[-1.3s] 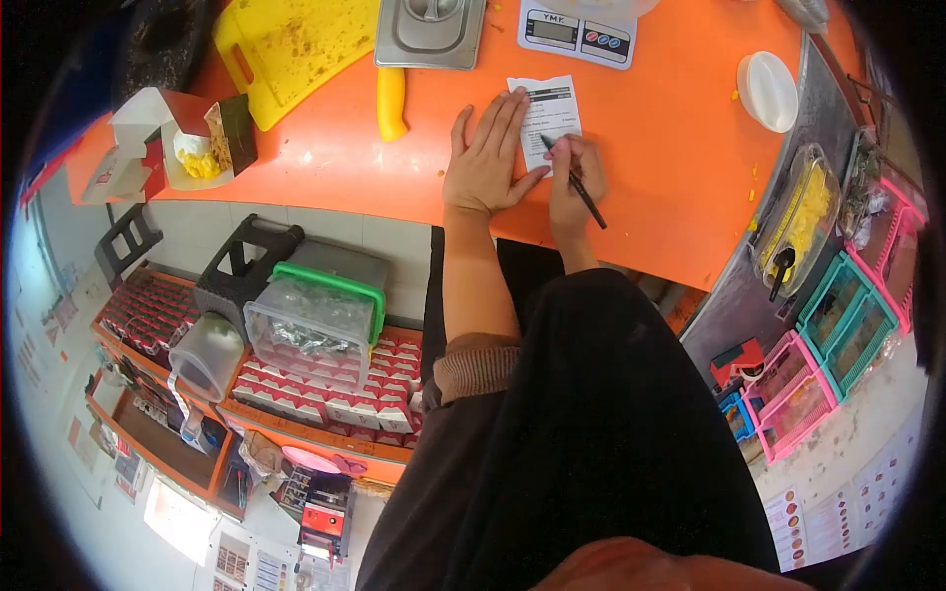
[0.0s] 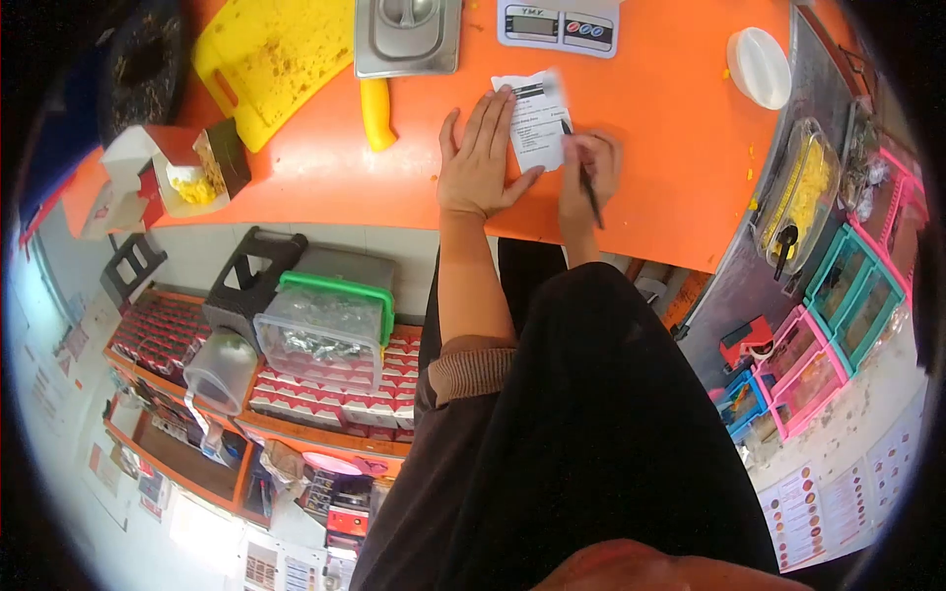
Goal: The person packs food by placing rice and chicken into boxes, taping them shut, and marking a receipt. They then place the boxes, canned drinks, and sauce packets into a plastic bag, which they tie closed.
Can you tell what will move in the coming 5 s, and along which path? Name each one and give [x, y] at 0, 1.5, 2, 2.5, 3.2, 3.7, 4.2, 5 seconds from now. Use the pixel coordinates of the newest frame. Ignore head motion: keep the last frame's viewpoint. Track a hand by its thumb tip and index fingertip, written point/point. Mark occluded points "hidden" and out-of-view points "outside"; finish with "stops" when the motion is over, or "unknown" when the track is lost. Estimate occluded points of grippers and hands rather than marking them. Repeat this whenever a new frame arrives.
black pen: [584, 177] hidden [561, 157] stops
red food box: [185, 170] [185, 170] [185, 170] [185, 170] [185, 170] [188, 176] [311, 214] [331, 198]
clear bag of green sauce: hidden [895, 266] [825, 275] [857, 233] hidden hidden hidden hidden
clear packet of red sauce: hidden [841, 403] [822, 387] [877, 397] [199, 202] [166, 187] hidden hidden
left hand: [539, 167]/[508, 98] [889, 268]/[886, 221] [834, 267]/[830, 260] [860, 228]/[850, 221] [318, 373]/[307, 325] [130, 183]/[121, 165] [220, 223]/[237, 190] [303, 249]/[316, 201]
right hand: [578, 143]/[573, 137] [892, 271]/[892, 269] [825, 378]/[816, 387] [873, 396]/[873, 388] [176, 238]/[195, 193] [212, 130]/[210, 106] [393, 220]/[374, 180] [349, 260]/[317, 182]

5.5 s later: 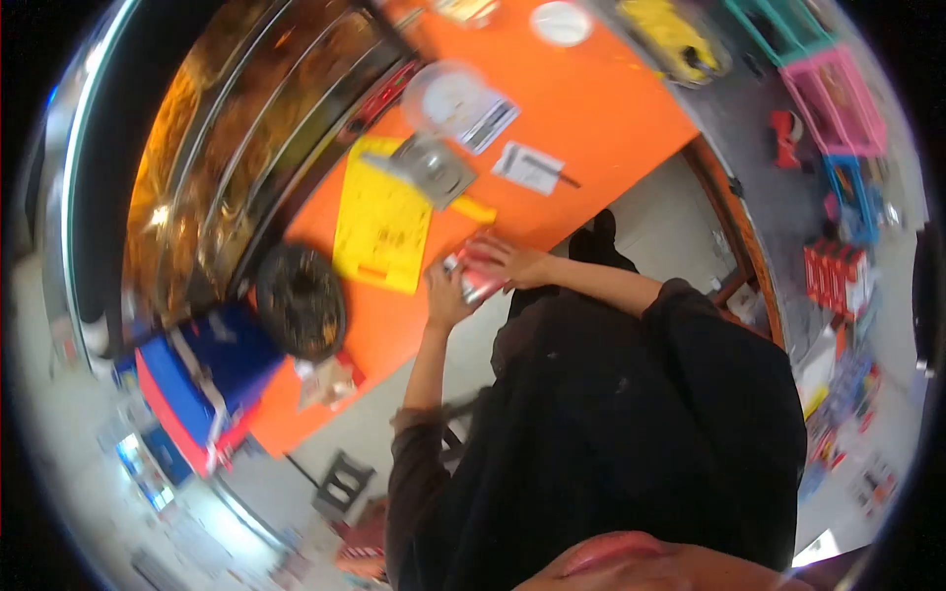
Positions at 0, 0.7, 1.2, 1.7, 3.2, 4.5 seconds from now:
short paper receipt: [528, 167] [528, 167] [528, 167] [528, 167] [744, 147] [781, 178]
red food box: [477, 270] [726, 167] [811, 139] [792, 187] stops
left hand: [484, 293]/[466, 255] [715, 195]/[725, 146] [798, 160]/[814, 127] [777, 197]/[800, 174] [798, 148]/[774, 95] [812, 190]/[818, 167]
right hand: [503, 282]/[475, 254] [791, 164]/[785, 160] [795, 166]/[789, 169] [802, 171]/[802, 164] [811, 123]/[805, 109] [808, 212]/[798, 215]

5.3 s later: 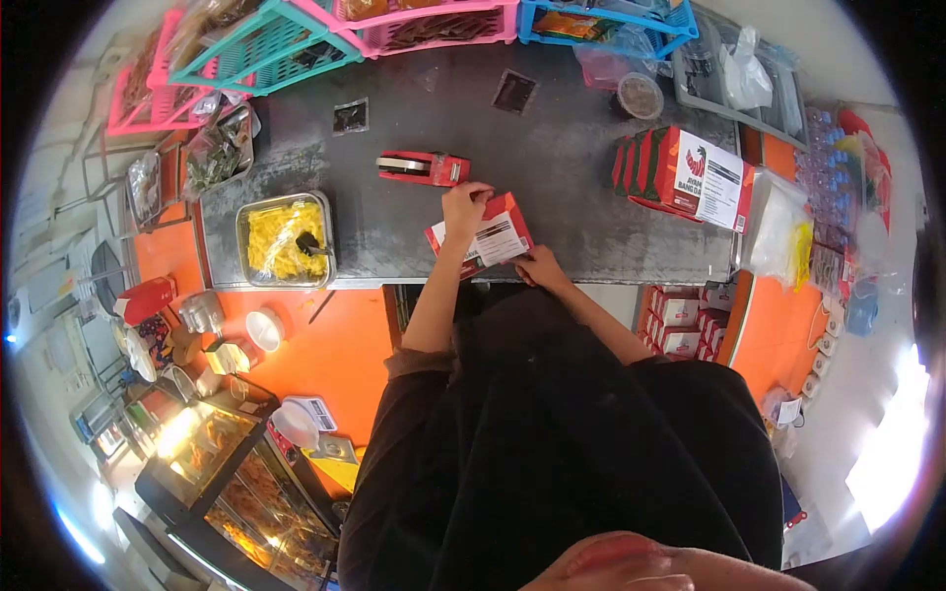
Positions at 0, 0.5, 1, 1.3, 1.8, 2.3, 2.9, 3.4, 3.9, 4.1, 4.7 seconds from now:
bunch of green and orange sauce sachets: hidden hidden hidden hidden [548, 28] [555, 26] [344, 285] [305, 441] [301, 444] [340, 477] [416, 539]
left hand: [489, 188]/[489, 183] [490, 219]/[464, 193] [484, 210]/[471, 195] [483, 209]/[477, 190] [480, 206]/[469, 186] [467, 204]/[470, 187] [340, 275]/[332, 257] [307, 429]/[304, 423] [304, 436]/[299, 423] [341, 485]/[337, 477] [414, 545]/[416, 547]
right hand: [511, 256]/[508, 263] [512, 246]/[518, 262] [529, 228]/[543, 234] [592, 48]/[587, 43] [580, 20]/[577, 18] [585, 25]/[589, 23] [382, 260]/[380, 245] [313, 412]/[310, 401] [477, 98]/[493, 81] [372, 128]/[374, 118] [383, 509]/[385, 507]

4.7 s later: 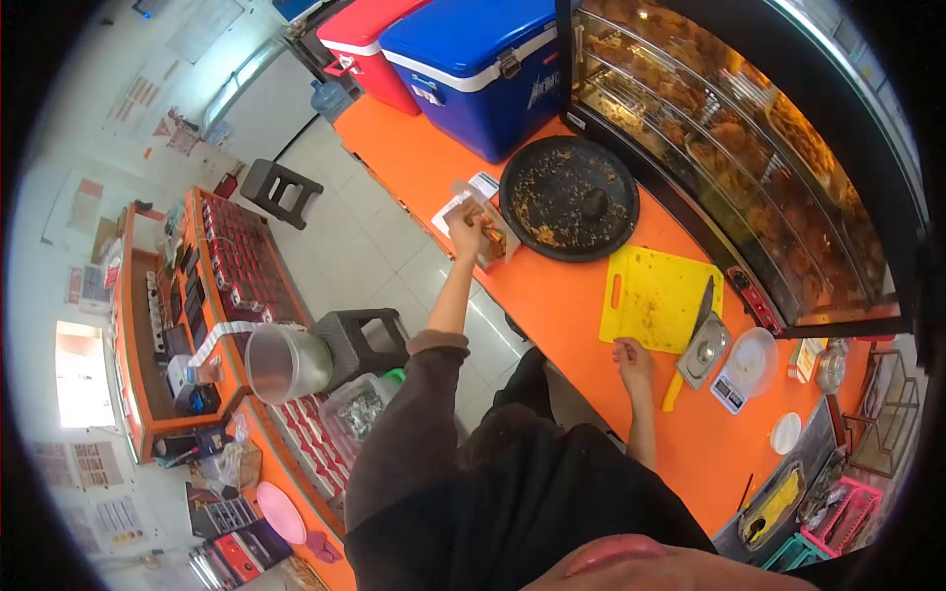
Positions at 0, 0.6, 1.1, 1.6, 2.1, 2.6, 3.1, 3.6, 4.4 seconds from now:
white fried chicken box: [485, 230] [479, 236] [518, 298] [655, 463] [726, 439] stops
long paper receipt: [482, 186] [482, 186] [482, 186] [584, 379] [713, 506] [734, 476] stops
bunch of green and orange sauce sachets: [476, 219] hidden hidden hidden hidden [741, 448] [741, 448] hidden hidden
left hand: [476, 216]/[467, 207] [452, 211]/[453, 202] [491, 276]/[495, 264] [570, 399]/[590, 387] [702, 520]/[721, 507] [723, 495]/[741, 475] [722, 495]/[740, 469] stops
right hand: [621, 344]/[616, 341] [484, 256]/[502, 259] [542, 335]/[557, 322] [654, 500]/[667, 489] [749, 498]/[758, 494] [752, 511]/[755, 502] [745, 480]/[742, 481] stops

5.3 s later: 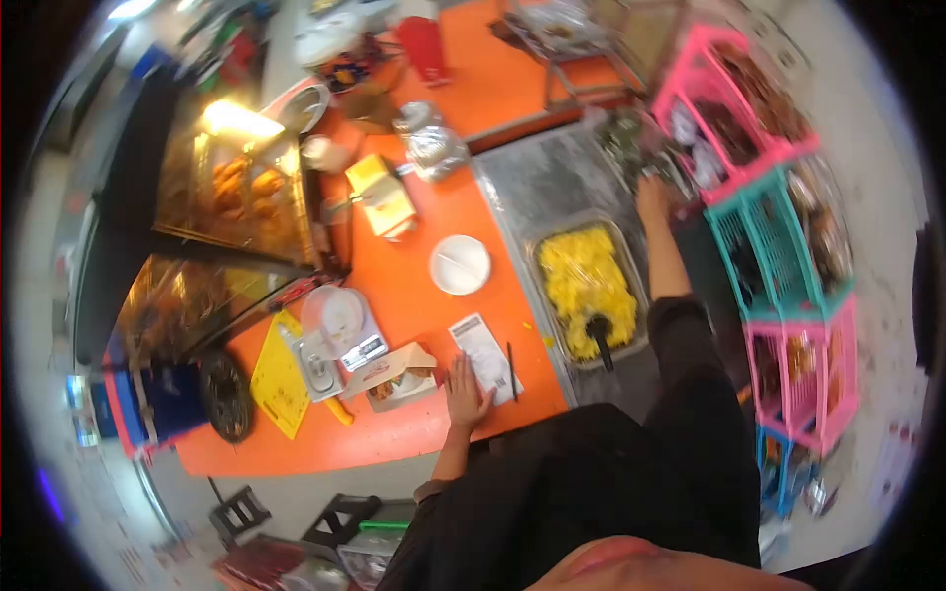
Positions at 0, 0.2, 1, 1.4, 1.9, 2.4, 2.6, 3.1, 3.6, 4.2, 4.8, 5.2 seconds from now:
white fried chicken box: [395, 377] [395, 377] [395, 378] [398, 394] [397, 397] [404, 395] [405, 393] [407, 396] [417, 412] [589, 432] [634, 451] [461, 421]
clear bag of green sauce: [650, 165] [626, 172] [347, 439] [347, 439] hidden hidden hidden hidden hidden hidden hidden hidden
left hand: [491, 382]/[461, 354] [490, 390]/[462, 358] [351, 396]/[342, 381] [357, 410]/[360, 398] [391, 423]/[379, 391] [399, 428]/[389, 391] [398, 418]/[386, 385] [410, 420]/[387, 382] [427, 441]/[402, 407] [589, 467]/[585, 431] [625, 492]/[641, 455] [466, 455]/[446, 414]
right hand: [642, 189]/[643, 183] [638, 181]/[641, 179] [425, 360]/[411, 339] [418, 380]/[416, 367] [411, 410]/[388, 375] [420, 410]/[393, 381] [425, 400]/[396, 375] [420, 417]/[395, 384] [686, 431]/[696, 423] [684, 455]/[682, 459] [640, 478]/[638, 466] [683, 435]/[677, 436]

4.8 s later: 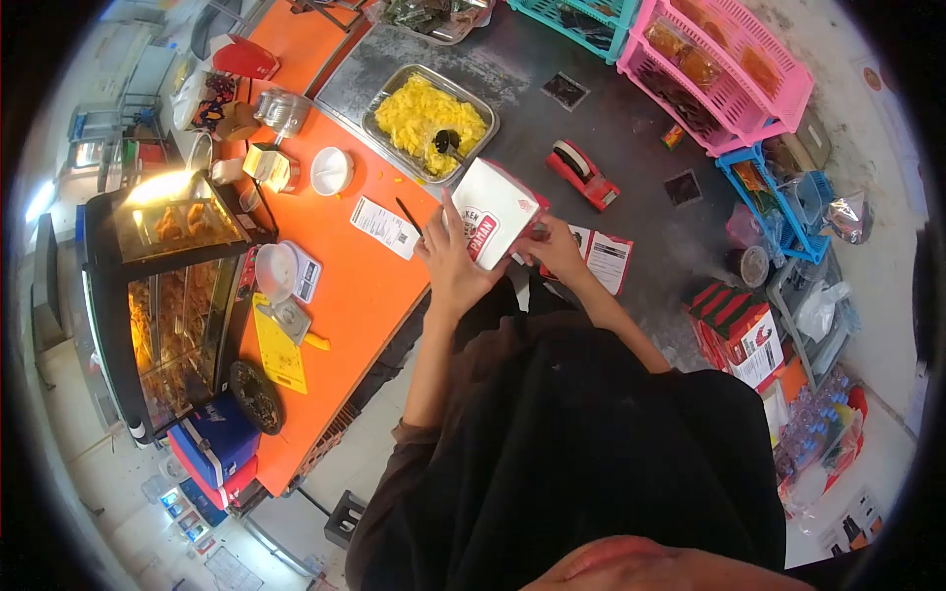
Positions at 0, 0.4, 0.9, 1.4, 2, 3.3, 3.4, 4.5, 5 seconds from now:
white fried chicken box: [492, 211] [378, 284] [347, 304] [347, 304] [347, 304] [365, 292] [364, 293] [638, 298] [638, 298]
long paper receipt: [386, 228] [386, 228] [387, 225] [319, 299] [348, 300] [364, 289] [362, 291] [641, 303] [641, 303]
left hand: [502, 256]/[444, 193] [394, 312]/[346, 276] [374, 215]/[351, 225] [314, 300]/[300, 312] [341, 317]/[320, 320] [346, 323]/[350, 319] [345, 308]/[353, 300] [741, 471]/[744, 476] [726, 463]/[739, 464]
right hand: [518, 237]/[514, 227] [594, 191]/[594, 198] [599, 216]/[598, 215] [339, 298]/[330, 246] [361, 287]/[358, 255] [350, 272]/[362, 267] [369, 282]/[378, 279] [741, 442]/[743, 442] [739, 447]/[746, 442]

